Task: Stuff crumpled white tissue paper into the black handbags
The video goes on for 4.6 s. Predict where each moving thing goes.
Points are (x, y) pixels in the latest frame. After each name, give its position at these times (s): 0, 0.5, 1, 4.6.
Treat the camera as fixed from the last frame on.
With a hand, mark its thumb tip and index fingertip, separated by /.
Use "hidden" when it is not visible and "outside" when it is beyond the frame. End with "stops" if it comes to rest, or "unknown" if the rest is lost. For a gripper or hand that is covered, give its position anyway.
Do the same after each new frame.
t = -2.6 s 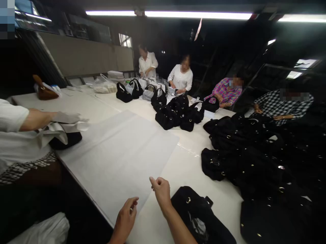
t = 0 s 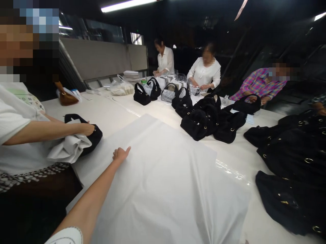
white tissue paper sheet: (160, 190) (160, 211) outside hidden

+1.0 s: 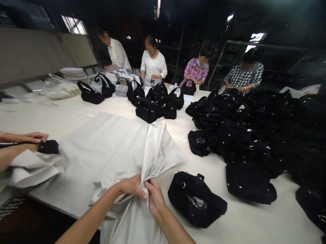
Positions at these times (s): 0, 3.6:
white tissue paper sheet: (143, 186) outside
left hand: (145, 197)/(153, 180) outside/(237, 222)
right hand: (144, 183)/(141, 177) outside/(246, 235)

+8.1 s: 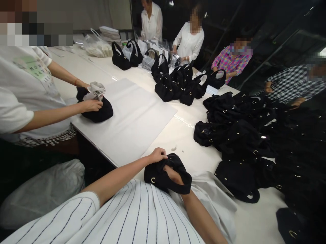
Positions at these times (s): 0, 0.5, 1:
black handbag with gold rings: (167, 175) (165, 173) (163, 159)
left hand: (166, 159)/(164, 159) (166, 160)/(164, 159) (155, 145)/(152, 148)

